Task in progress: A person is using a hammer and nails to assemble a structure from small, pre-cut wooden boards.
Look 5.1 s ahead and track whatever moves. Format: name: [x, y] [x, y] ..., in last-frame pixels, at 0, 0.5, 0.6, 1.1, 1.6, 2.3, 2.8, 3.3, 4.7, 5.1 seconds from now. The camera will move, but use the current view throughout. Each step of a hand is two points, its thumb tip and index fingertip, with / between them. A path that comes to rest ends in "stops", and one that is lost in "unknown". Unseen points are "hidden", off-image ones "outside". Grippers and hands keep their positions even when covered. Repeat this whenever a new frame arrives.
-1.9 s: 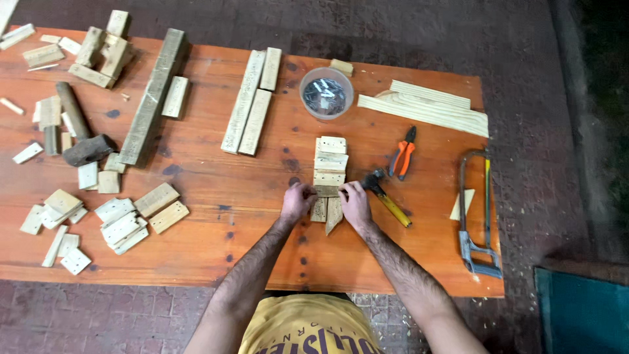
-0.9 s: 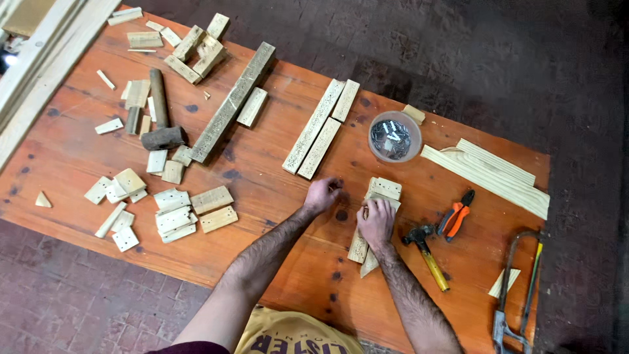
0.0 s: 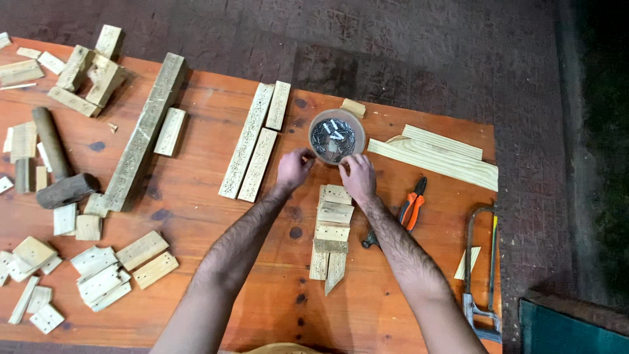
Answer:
left hand: [315, 160]/[315, 156] [321, 142]/[323, 143] [322, 139]/[323, 143] [329, 137]/[327, 141] [325, 136]/[325, 139] [324, 135]/[324, 139] [323, 136]/[323, 137] [335, 156]/[335, 144] [276, 244]/[276, 240] [270, 246]/[270, 241]
right hand: [341, 167]/[342, 164] [331, 149]/[332, 145] [331, 149]/[332, 145] [335, 148]/[333, 140] [337, 151]/[337, 144] [332, 148]/[337, 144] [333, 149]/[335, 141] [341, 153]/[338, 146] [279, 245]/[283, 241] [268, 248]/[274, 241]

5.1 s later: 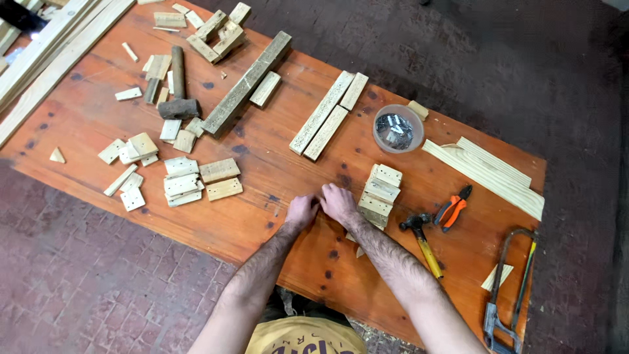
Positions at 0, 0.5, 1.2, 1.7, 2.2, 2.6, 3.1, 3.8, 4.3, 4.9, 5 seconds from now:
small pale board with holes: [181, 185] [181, 185] [181, 185] [183, 183] [239, 166] [306, 170] [365, 200] [369, 232] stops
left hand: [318, 205]/[318, 201] [265, 200]/[264, 196] [183, 202]/[159, 189] [180, 200]/[165, 186] [225, 177]/[219, 164] [290, 176]/[290, 163] [349, 205]/[353, 187] [352, 238]/[354, 220] [351, 229]/[351, 216] [319, 204]/[316, 200] [319, 205]/[317, 201]
right hand: [320, 200]/[327, 196] [271, 197]/[275, 194] [199, 205]/[199, 185] [194, 204]/[195, 184] [251, 171]/[255, 164] [314, 184]/[323, 164] [371, 214]/[379, 195] [377, 247]/[386, 229] [380, 243]/[394, 233] [332, 215]/[332, 208] [330, 211]/[329, 210]

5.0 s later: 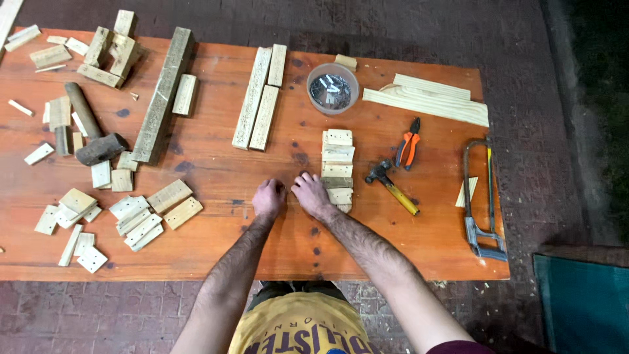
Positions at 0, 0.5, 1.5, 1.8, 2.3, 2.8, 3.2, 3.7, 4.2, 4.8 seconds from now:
small metal nail: hidden hidden [359, 189] [354, 191] [347, 195] stops
left hand: [284, 190]/[281, 187] [283, 186]/[282, 187] [316, 189]/[311, 188] [326, 192]/[322, 191] [328, 200]/[326, 198] stops
right hand: [296, 191]/[295, 191] [289, 188]/[289, 187] [363, 191]/[362, 187] [359, 193]/[359, 188] [351, 194]/[350, 192] stops

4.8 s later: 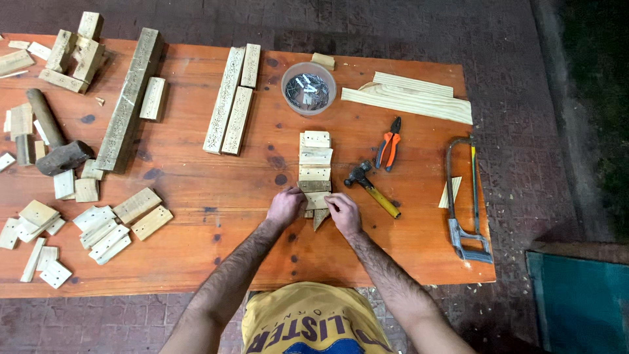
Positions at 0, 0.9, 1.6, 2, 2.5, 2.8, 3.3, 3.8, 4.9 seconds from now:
yellow-handled hammer: [372, 190] [372, 190] [371, 188] [374, 187] [350, 208] [345, 210] stops
left hand: [302, 202]/[303, 204] [309, 212]/[308, 195] [321, 210]/[322, 191] stops
right hand: [325, 200]/[324, 199] [336, 203]/[337, 191] [370, 198]/[381, 193] [371, 193]/[384, 199] [349, 214]/[355, 222] [344, 214]/[350, 224] [344, 215]/[350, 224] [341, 218]/[350, 221] [343, 220]/[355, 219]

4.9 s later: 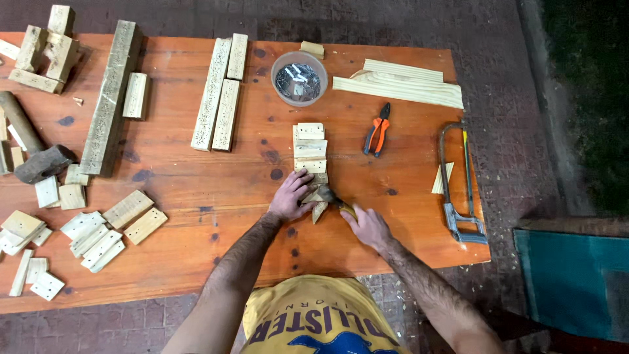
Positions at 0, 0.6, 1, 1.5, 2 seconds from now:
yellow-handled hammer: [343, 206] [330, 203] [322, 204] [317, 202] [316, 206]
left hand: [319, 203]/[317, 188] [306, 202]/[303, 184] [303, 205]/[298, 186] [301, 206]/[298, 185] [295, 207]/[295, 184]
right hand: [343, 213]/[353, 211] [331, 207]/[332, 213] [327, 209]/[334, 217] [320, 207]/[326, 206] [320, 211]/[329, 212]

